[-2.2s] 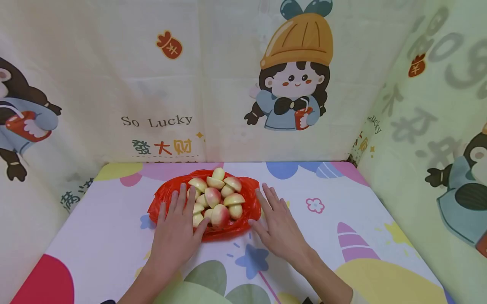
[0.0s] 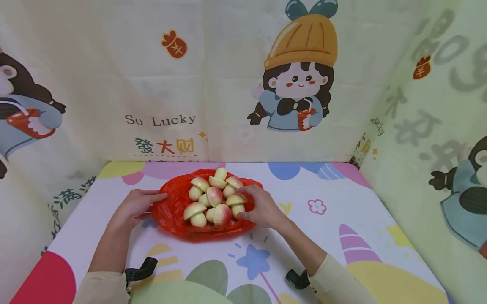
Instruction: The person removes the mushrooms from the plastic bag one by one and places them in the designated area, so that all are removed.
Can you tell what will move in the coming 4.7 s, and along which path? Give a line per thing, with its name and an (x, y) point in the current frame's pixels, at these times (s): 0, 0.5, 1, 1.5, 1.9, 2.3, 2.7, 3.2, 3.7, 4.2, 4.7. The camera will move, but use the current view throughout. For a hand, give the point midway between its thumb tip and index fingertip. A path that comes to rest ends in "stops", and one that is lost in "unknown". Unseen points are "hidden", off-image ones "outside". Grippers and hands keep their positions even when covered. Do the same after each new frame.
cream toy mushroom with pink-tinted cap: (237, 204) (237, 205) (237, 205) (237, 204) (238, 201) (241, 196) (246, 190) (256, 180) (265, 174) (273, 176) (277, 180)
right hand: (235, 205) (236, 206) (235, 207) (236, 205) (237, 204) (239, 198) (244, 193) (255, 183) (265, 177) (272, 178) (276, 182)

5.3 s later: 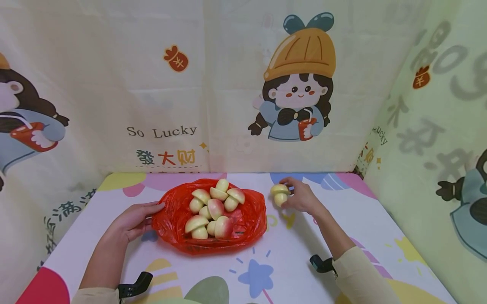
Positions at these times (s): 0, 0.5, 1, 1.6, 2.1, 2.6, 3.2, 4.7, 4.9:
right hand: (280, 196) (280, 198) (281, 198) (280, 197) (279, 197) (277, 193) (263, 185) (237, 192) (235, 194)

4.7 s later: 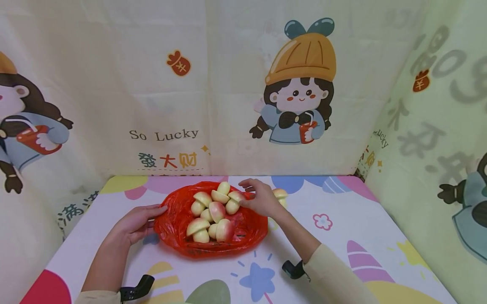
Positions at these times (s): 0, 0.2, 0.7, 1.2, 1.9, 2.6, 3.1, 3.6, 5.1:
cream toy mushroom with pink-tinted cap: (235, 201) (235, 201) (234, 201) (234, 201) (234, 201) (235, 200) (238, 199) (243, 195) (281, 182)
right hand: (238, 195) (236, 196) (233, 200) (231, 203) (230, 204) (232, 203) (233, 202) (239, 197) (278, 183)

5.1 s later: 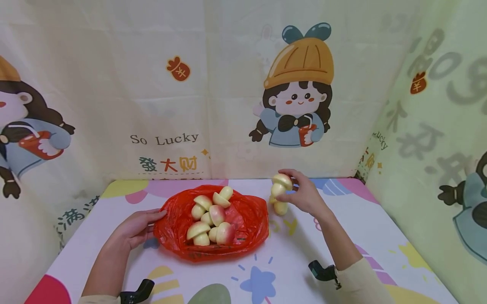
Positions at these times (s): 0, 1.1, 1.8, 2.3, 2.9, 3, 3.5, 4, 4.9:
cream toy mushroom with pink-tinted cap: (281, 185) (298, 189) (302, 198) (298, 200) stops
right hand: (278, 186) (296, 189) (299, 197) (296, 202) (294, 203) (293, 203) (293, 202) (292, 195) (289, 189)

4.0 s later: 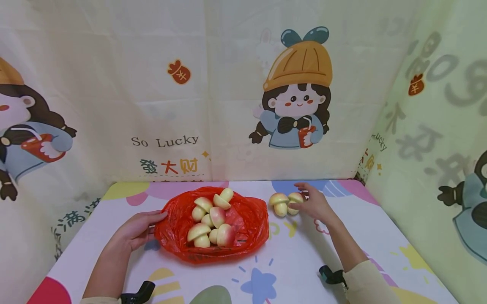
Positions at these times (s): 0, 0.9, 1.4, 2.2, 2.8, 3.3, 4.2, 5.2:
right hand: (292, 196) (289, 190) (280, 192) (263, 195) (249, 205) (238, 215) (224, 230) (218, 237)

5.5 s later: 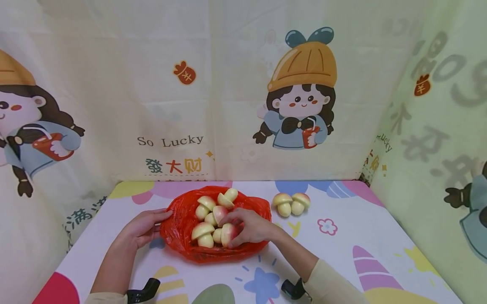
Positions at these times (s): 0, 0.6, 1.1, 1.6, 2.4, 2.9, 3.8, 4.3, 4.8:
cream toy mushroom with pink-topped cap: (226, 236) (226, 235) (228, 233) (231, 228) (241, 221) (249, 217) (266, 212) (275, 212) (285, 214)
right hand: (221, 237) (224, 238) (226, 236) (229, 232) (238, 224) (248, 220) (264, 216) (275, 216) (285, 218)

